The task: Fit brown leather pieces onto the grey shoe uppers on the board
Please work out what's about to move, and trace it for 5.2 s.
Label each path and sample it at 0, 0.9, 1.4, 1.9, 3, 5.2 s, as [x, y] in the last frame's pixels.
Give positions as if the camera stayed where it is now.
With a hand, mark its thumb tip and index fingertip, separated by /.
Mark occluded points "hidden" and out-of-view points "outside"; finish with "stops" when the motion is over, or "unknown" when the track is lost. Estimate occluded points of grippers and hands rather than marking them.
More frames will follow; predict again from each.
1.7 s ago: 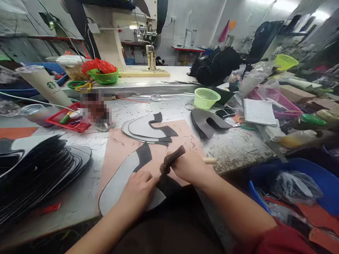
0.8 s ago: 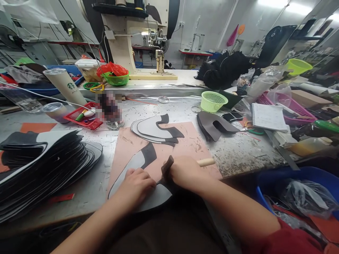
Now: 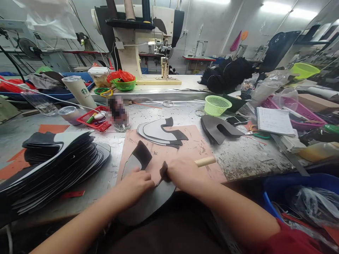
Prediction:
hammer with wooden handle: [164, 170] [157, 171] [166, 158] [158, 165] [168, 164] [205, 151]
grey and black shoe upper: [147, 201] [152, 197] [163, 185] [156, 191] [164, 156] hidden
left hand: [149, 183]/[153, 188] [138, 186]/[146, 188] [148, 181]/[154, 183] [142, 183]/[150, 187] [153, 178]/[158, 183] unknown
right hand: [169, 172]/[169, 176] [163, 175]/[160, 176] [168, 164]/[164, 165] [161, 173]/[160, 176] [174, 169]/[170, 169] [203, 153]/[195, 152]

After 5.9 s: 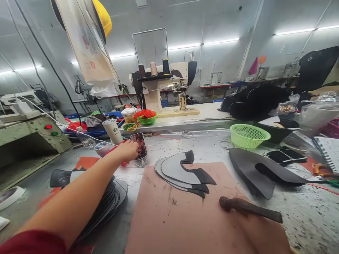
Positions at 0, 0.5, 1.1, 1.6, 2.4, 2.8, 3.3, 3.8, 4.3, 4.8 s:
hammer with wooden handle: [251, 210] [251, 207] [250, 208] [249, 207] [237, 240] [223, 238] [220, 226] [216, 229] [205, 233] [191, 239]
grey and black shoe upper: [176, 167] [176, 167] [180, 170] [185, 189] [159, 226] [162, 224] [162, 220] [161, 218] [160, 218] outside
left hand: [137, 151]/[136, 149] [172, 170]/[172, 164] [175, 181]/[181, 175] [172, 200]/[180, 194] [201, 249]/outside [197, 247]/[206, 248] [193, 244]/[203, 249] [186, 245]/[196, 253] [183, 250]/outside [168, 249]/outside
right hand: [235, 203]/[231, 204] [238, 204]/[233, 200] [240, 206]/[234, 201] [239, 207]/[235, 201] [232, 240]/[227, 237] [227, 242]/[225, 245] [226, 232]/[221, 232] [220, 238]/[216, 240] [210, 241]/[206, 245] [199, 249]/[196, 253]

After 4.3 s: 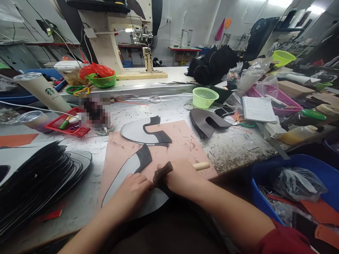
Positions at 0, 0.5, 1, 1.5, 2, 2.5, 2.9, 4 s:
hammer with wooden handle: [164, 172] [153, 179] [161, 159] [159, 165] [148, 175] [161, 162] [154, 173] [135, 183]
grey and black shoe upper: [125, 175] [135, 211] [151, 201] [155, 200] [153, 202] [154, 165] [150, 163] [149, 162]
left hand: [147, 188]/[152, 192] [135, 193]/[144, 197] [144, 183]/[148, 184] [140, 191]/[145, 191] [129, 197]/[140, 199] [145, 186]/[150, 191] [140, 185]/[146, 191] [116, 215]/[130, 205]
right hand: [167, 175]/[165, 179] [159, 183]/[156, 186] [163, 167]/[161, 168] [161, 173]/[159, 176] [152, 182]/[149, 184] [165, 169]/[162, 171] [163, 180]/[160, 180] [142, 183]/[139, 185]

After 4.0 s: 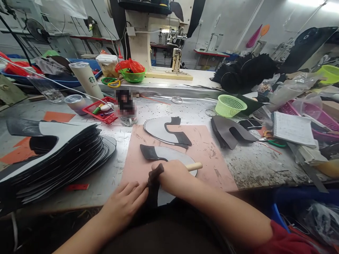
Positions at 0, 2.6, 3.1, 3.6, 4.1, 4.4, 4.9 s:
hammer with wooden handle: [156, 173] hidden [215, 157] [212, 165] [197, 172] [195, 169] [196, 167]
grey and black shoe upper: [167, 157] [66, 129] stops
grey and black shoe upper: [160, 131] [165, 135] [163, 133] [155, 171] [156, 170] [155, 167] [154, 167]
left hand: [137, 197]/[148, 192] [160, 144]/[162, 140] [158, 130]/[161, 129] [173, 194]/[173, 192] [180, 179]/[185, 182] [177, 182]/[184, 183] [170, 181]/[179, 185]

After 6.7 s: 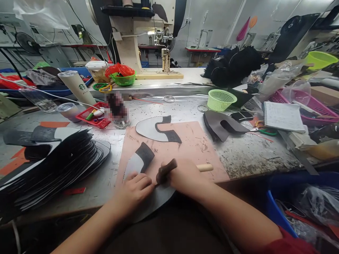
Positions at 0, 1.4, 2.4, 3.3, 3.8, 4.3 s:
hammer with wooden handle: [167, 169] [161, 167] [165, 164] [182, 158] [173, 167] [165, 170]
grey and black shoe upper: [148, 200] [159, 195] [161, 182] [173, 153] stops
left hand: [149, 186]/[154, 188] [145, 180]/[152, 184] [155, 177]/[161, 181] [164, 172]/[169, 176] [155, 178]/[163, 181] [153, 190]/[161, 186]
right hand: [170, 174]/[169, 176] [168, 172]/[166, 175] [171, 166]/[168, 168] [187, 164]/[184, 165] [179, 168]/[174, 169] [171, 169]/[168, 170]

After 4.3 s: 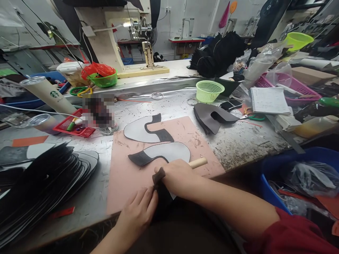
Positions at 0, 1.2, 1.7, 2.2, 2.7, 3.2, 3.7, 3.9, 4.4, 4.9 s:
hammer with wooden handle: [159, 176] [204, 140] [204, 142] [204, 142] [203, 142] [200, 147] [182, 162] [183, 165] [181, 158] [172, 169]
grey and black shoe upper: [165, 154] [160, 173] [123, 169] [80, 164] [29, 159] stops
grey and black shoe upper: [140, 129] [140, 129] [140, 129] [140, 129] [135, 137] [133, 182] [134, 179] [135, 178] [137, 176] [135, 175]
left hand: [148, 200]/[157, 193] [166, 194]/[168, 193] unknown
right hand: [164, 174]/[162, 175] [198, 144]/[196, 144] [197, 145]/[195, 143] [197, 145]/[195, 144] [197, 144]/[195, 142] [196, 152]/[192, 150] [182, 166]/[181, 165] [183, 165]/[182, 166] [186, 163]/[184, 164] [178, 168]/[176, 172]

